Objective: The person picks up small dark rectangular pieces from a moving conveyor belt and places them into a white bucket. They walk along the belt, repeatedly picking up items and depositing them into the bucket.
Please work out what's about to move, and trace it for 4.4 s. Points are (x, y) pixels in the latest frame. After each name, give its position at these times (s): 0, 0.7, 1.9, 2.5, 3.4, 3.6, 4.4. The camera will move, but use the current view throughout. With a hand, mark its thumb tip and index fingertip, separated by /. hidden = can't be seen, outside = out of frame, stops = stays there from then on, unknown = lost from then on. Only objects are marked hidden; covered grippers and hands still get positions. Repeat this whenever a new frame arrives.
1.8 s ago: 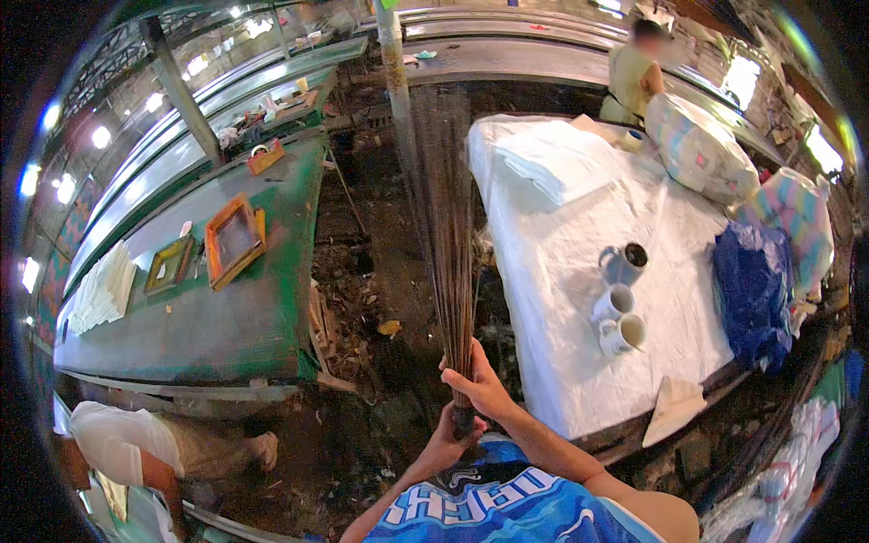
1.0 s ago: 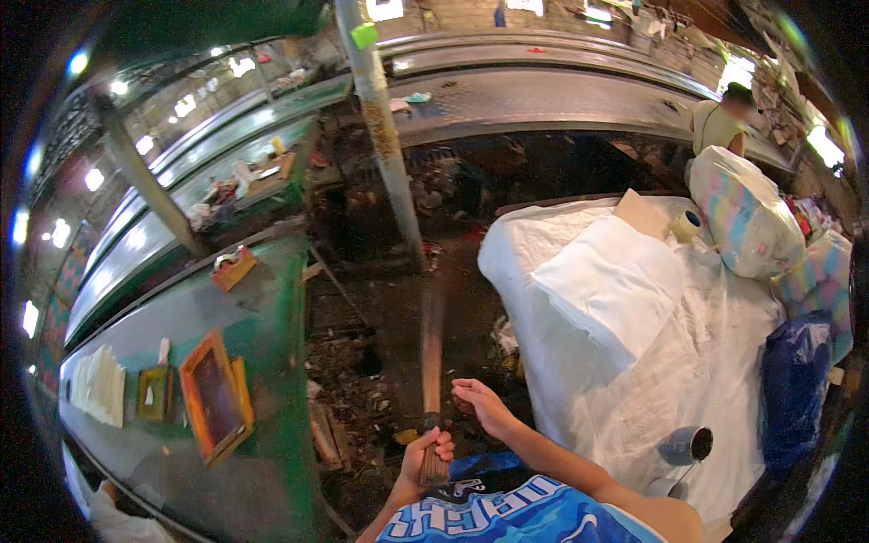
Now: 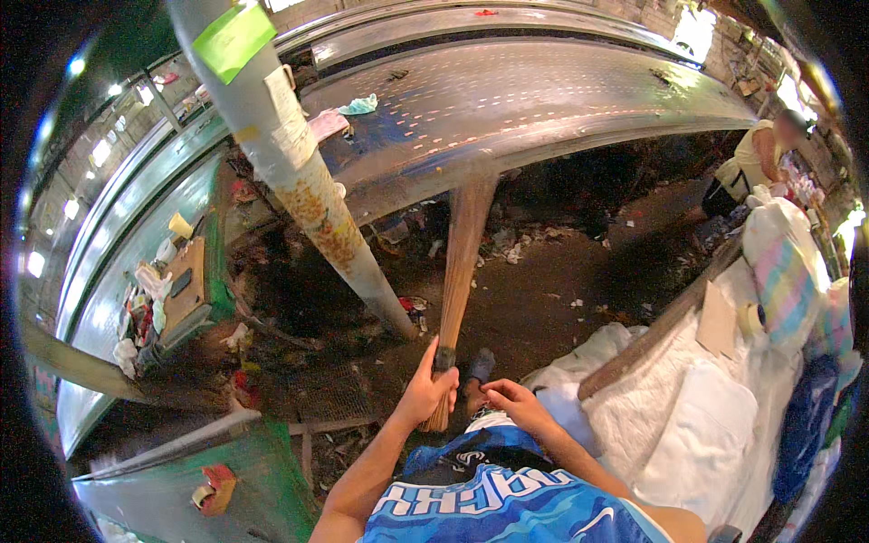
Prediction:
stick broom: (458, 292) (437, 156) (425, 114) (494, 112) (590, 109) (597, 97) (519, 60)
left hand: (453, 371)/(435, 338) (453, 170)/(439, 160) (451, 121)/(437, 116) (514, 124)/(504, 114) (594, 135)/(583, 121) (595, 135)/(593, 129) (478, 213)/(477, 221)
right hand: (487, 393)/(482, 389) (546, 281)/(550, 276) (545, 193)/(547, 194) (611, 193)/(611, 194) (615, 214)/(616, 214) (609, 220)/(607, 220) (497, 215)/(489, 213)

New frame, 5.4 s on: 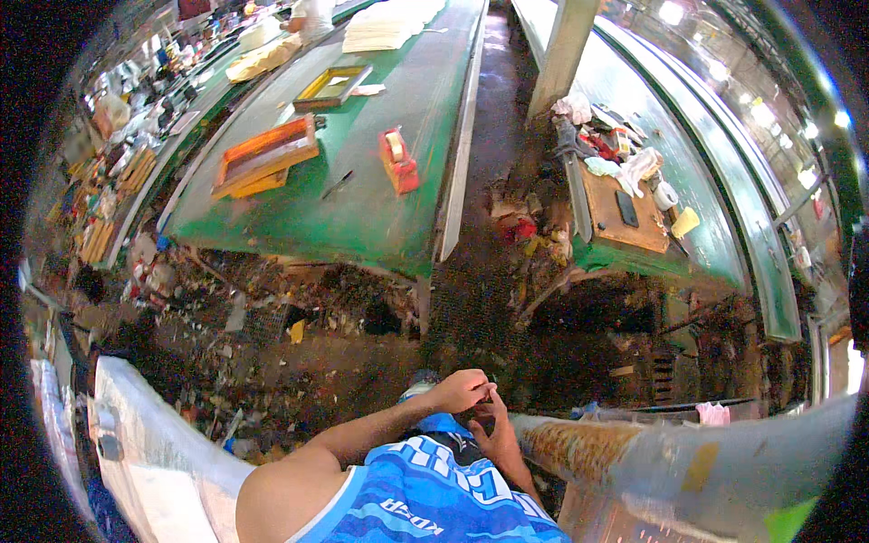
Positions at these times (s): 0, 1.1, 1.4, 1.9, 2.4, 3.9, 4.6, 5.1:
left hand: (492, 388)/(486, 389) (540, 261)/(540, 260) (616, 281)/(615, 281) (685, 333)/(683, 335) (729, 313)/(727, 314) (787, 373)/(785, 374) (798, 371)/(796, 372) (803, 360)/(801, 360)
right hand: (471, 422)/(492, 388) (564, 264)/(564, 261) (637, 287)/(632, 284) (688, 371)/(686, 369) (731, 335)/(729, 335) (791, 375)/(792, 373) (801, 376)/(801, 375) (807, 364)/(807, 364)

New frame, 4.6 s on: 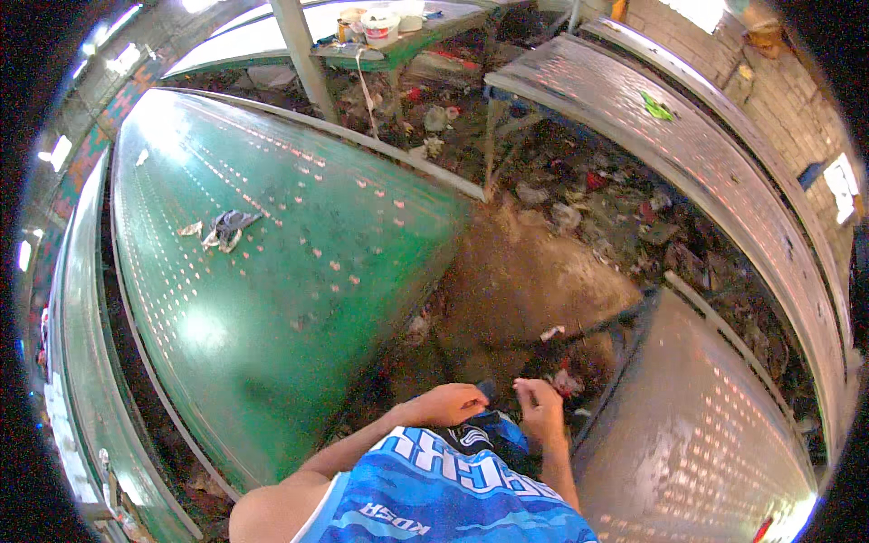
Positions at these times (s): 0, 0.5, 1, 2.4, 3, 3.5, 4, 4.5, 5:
white plastic bucket: (410, 15) (410, 15) (410, 15) (410, 15) (407, 13) (406, 11) outside outside (421, 14)
pile of dark metal pieces: hidden hidden hidden outside (413, 4) (412, 1) outside outside hidden
left hand: (480, 408)/(481, 403) (527, 252)/(526, 253) (526, 150)/(523, 151) (424, 42)/(423, 40) (427, 14)/(421, 13) (423, 11)/(417, 11) outside outside (414, 18)/(405, 26)
right hand: (519, 388)/(519, 383) (562, 233)/(561, 232) (557, 144)/(555, 147) (436, 51)/(433, 52) (474, 36)/(474, 37) (453, 31)/(450, 34) (460, 15)/(450, 19) outside/(458, 4) (418, 1)/(414, 2)

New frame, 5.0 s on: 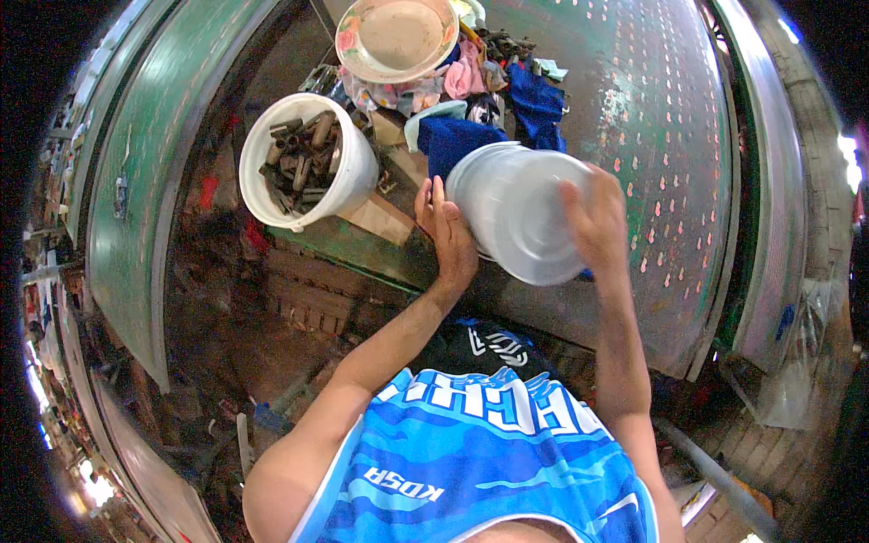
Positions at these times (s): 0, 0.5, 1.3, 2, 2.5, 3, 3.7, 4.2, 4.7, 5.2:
white plastic bucket: (523, 212) (527, 200) (519, 122) (592, 193) (455, 264) (397, 273) (282, 315) (215, 315) (209, 329) (171, 359)
left hand: (452, 207)/(442, 182) (462, 196)/(438, 179) (435, 108)/(440, 95) (521, 173)/(523, 152) (412, 310)/(400, 300) (409, 333)/(413, 326) (317, 344)/(287, 345) (232, 332)/(212, 362) (212, 356)/(224, 363) (177, 382)/(181, 383)
right hand: (569, 190)/(587, 168) (596, 177)/(599, 165) (595, 101)/(597, 94) (685, 252)/(673, 209) (552, 257)/(518, 242) (448, 225)/(437, 227) (284, 274)/(277, 264) (216, 274)/(215, 271) (191, 301)/(194, 299) (160, 336)/(162, 330)

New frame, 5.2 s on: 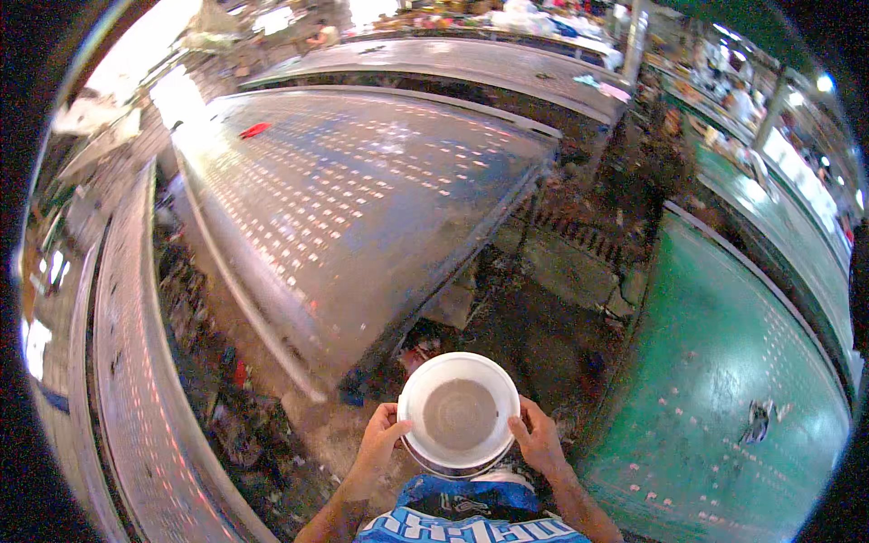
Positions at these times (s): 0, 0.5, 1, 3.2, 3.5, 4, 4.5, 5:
white plastic bucket: (459, 413) (543, 314) (596, 197) (505, 78) (490, 74) (473, 67) (467, 60) (470, 59)
handful of dark metal pieces: (543, 76) (543, 76) (543, 76) (537, 79) (530, 74) (478, 60) (467, 64) (475, 60)
left hand: (413, 423)/(406, 410) (511, 313)/(503, 311) (578, 197)/(569, 204) (503, 78)/(495, 80) (485, 74)/(478, 76) (465, 64)/(459, 67) (456, 53)/(449, 56) (456, 58)/(454, 60)
right hand: (513, 419)/(515, 402) (600, 321)/(587, 319) (636, 204)/(626, 206) (537, 86)/(538, 83) (531, 79)/(531, 77) (478, 61)/(472, 58) (473, 54)/(468, 51) (522, 79)/(524, 75)

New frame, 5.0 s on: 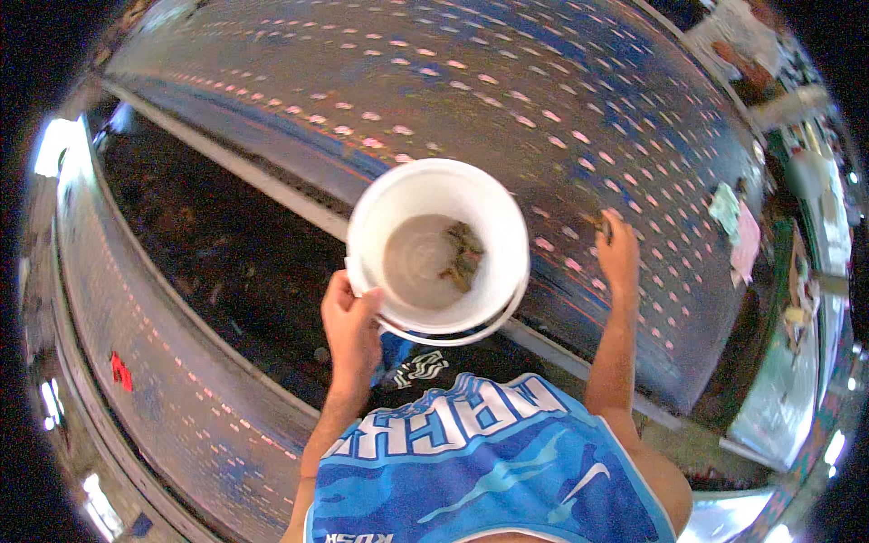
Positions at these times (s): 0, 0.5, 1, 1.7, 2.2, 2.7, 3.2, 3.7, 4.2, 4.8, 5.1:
white plastic bucket: (437, 248) (298, 234) (178, 234) (146, 161) (127, 139) (118, 126) (115, 99) (139, 51) (151, 39) (156, 31) (155, 31)
handful of dark metal pieces: (462, 257) (312, 229) (164, 232) (144, 154) (149, 141) (140, 116) (140, 101) (159, 61) (164, 58) hidden hidden
small dark metal pieces: (604, 228) (423, 196) hidden hidden hidden hidden hidden hidden hidden hidden hidden
handful of dark metal pieces: hidden hidden (208, 3) (208, 3) (208, 3) (208, 3) (208, 3) (208, 3) (214, 6) (204, 11) (176, 12)
left hand: (377, 292)/(369, 276) (259, 283)/(253, 279) (172, 272)/(170, 274) (134, 187)/(131, 193) (108, 161)/(111, 163) (100, 151)/(109, 145) (99, 116)/(105, 113) (125, 63)/(127, 63) (141, 42)/(141, 47) (156, 22)/(151, 31) (156, 22)/(152, 31)
right hand: (600, 231)/(608, 208) (344, 210)/(329, 171) (172, 222)/(165, 220) (142, 139)/(141, 138) (157, 101)/(158, 102) (131, 103)/(132, 103) (154, 68)/(157, 66) (203, 13)/outside (211, 13)/(213, 6) (203, 14)/(205, 10) (176, 15)/(176, 11)

